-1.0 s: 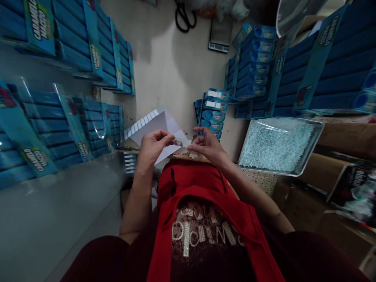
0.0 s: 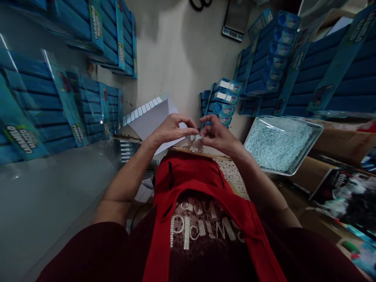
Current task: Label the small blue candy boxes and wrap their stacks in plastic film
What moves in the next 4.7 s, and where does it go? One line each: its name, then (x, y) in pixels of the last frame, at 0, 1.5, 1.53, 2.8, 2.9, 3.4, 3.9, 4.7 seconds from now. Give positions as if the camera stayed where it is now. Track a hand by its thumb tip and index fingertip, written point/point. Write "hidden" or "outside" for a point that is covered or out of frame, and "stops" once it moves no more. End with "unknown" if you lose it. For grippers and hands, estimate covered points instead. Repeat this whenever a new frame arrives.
holographic label strip: hidden (202, 152) (203, 152) (219, 127) (219, 127) (226, 124) (229, 121) (217, 118)
left hand: (200, 133)/(196, 132) (199, 131)/(196, 127) (200, 133)/(196, 124) (206, 104)/(209, 96) (207, 104)/(209, 96) (211, 102)/(207, 100) (215, 114)/(211, 117) (211, 115)/(205, 120)
right hand: (198, 141)/(200, 124) (195, 130)/(199, 135) (196, 130)/(200, 136) (225, 108)/(224, 116) (224, 108)/(225, 116) (226, 107)/(234, 119) (239, 98)/(236, 115) (223, 117)/(232, 113)

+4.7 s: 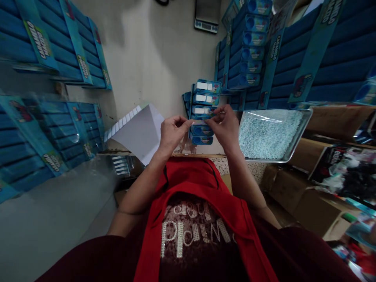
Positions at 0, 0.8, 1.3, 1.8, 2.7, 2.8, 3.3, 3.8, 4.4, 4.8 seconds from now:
white sticker backing sheet: (139, 134) (139, 134) (139, 134) (149, 135) (148, 152) (149, 152) (152, 155) (146, 155) (137, 135) (137, 135)
holographic label strip: hidden hidden hidden hidden hidden hidden hidden (156, 136) (171, 152) (195, 141)
holographic label strip: hidden hidden hidden hidden hidden hidden hidden hidden (181, 167) (193, 155)
left hand: (193, 120)/(189, 125) (187, 111)/(186, 115) (198, 78)/(203, 74) (139, 116)/(127, 107) (153, 129)/(155, 127) (154, 128)/(156, 128) (152, 130)/(154, 131) (151, 129)/(152, 130) (158, 140)/(169, 142) (188, 139)/(184, 142)
right hand: (207, 120)/(214, 114) (208, 121)/(220, 118) (209, 103)/(215, 84) (193, 121)/(197, 97) (157, 125)/(157, 125) (158, 126)/(157, 124) (164, 139)/(157, 133) (161, 138)/(160, 138) (173, 152)/(180, 152) (200, 140)/(202, 143)

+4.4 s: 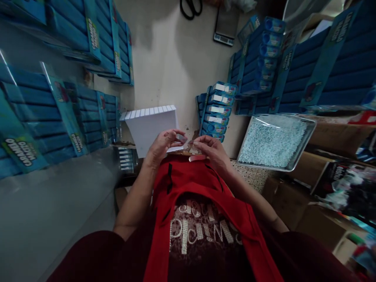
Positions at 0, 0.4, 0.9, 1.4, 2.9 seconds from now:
holographic label strip: (189, 143) (210, 136) (211, 129) stops
holographic label strip: (197, 157) (207, 149) (216, 142) (218, 139) (210, 138)
left hand: (178, 131)/(184, 136) (204, 133)/(199, 137) (206, 126)/(202, 130) (206, 125)/(196, 128) (207, 134)/(199, 137)
right hand: (193, 142)/(196, 144) (215, 136)/(215, 139) (218, 128)/(219, 132) (216, 127)/(228, 130) (217, 136)/(227, 135)

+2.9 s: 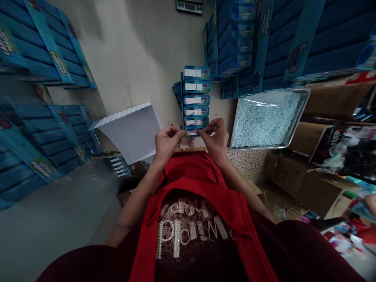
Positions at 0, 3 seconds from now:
small stack of blue candy boxes: (196, 99) (119, 42)
left hand: (187, 130)/(180, 134) (88, 94)/(94, 94)
right hand: (199, 130)/(209, 126) (113, 34)/(129, 24)

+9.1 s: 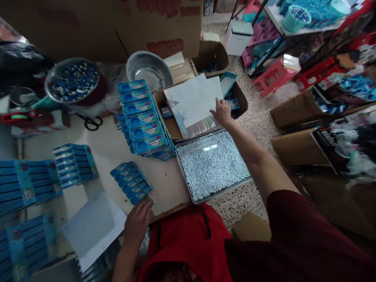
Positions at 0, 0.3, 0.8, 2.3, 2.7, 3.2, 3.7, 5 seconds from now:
holographic sticker sheet: (199, 103) (198, 102) (213, 87) (83, 281) (94, 264) (111, 242) (115, 235) (119, 223)
left hand: (148, 208)/(154, 203) (158, 201)/(160, 197) (165, 192)/(169, 189) (88, 251)/(92, 239) (91, 231)/(99, 228) (96, 217)/(107, 216) (99, 215)/(108, 215) (96, 210)/(94, 209)
right hand: (212, 111)/(218, 98) (203, 104)/(217, 98) (223, 95)/(225, 90) (86, 255)/(100, 243) (96, 234)/(98, 231) (104, 218)/(107, 217) (95, 220)/(104, 216) (102, 202)/(108, 204)

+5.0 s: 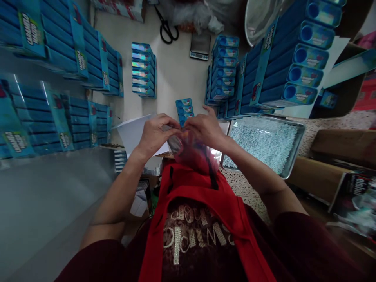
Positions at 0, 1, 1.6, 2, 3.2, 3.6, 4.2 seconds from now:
holographic sticker sheet: (197, 151) (193, 147) (209, 144) (215, 147) (229, 146) (234, 145) (233, 136)
holographic label strip: hidden hidden hidden hidden hidden (206, 136) (195, 121)
left hand: (180, 130)/(179, 128) (171, 128)/(170, 128) (185, 123)/(184, 119) (191, 125)/(188, 123) (206, 127)/(204, 130) (205, 125)/(201, 129) (184, 108)/(193, 117)
right hand: (186, 125)/(185, 130) (185, 122)/(184, 127) (200, 122)/(199, 126) (206, 126)/(203, 129) (209, 133)/(204, 127) (211, 140)/(207, 137) (200, 118)/(203, 123)

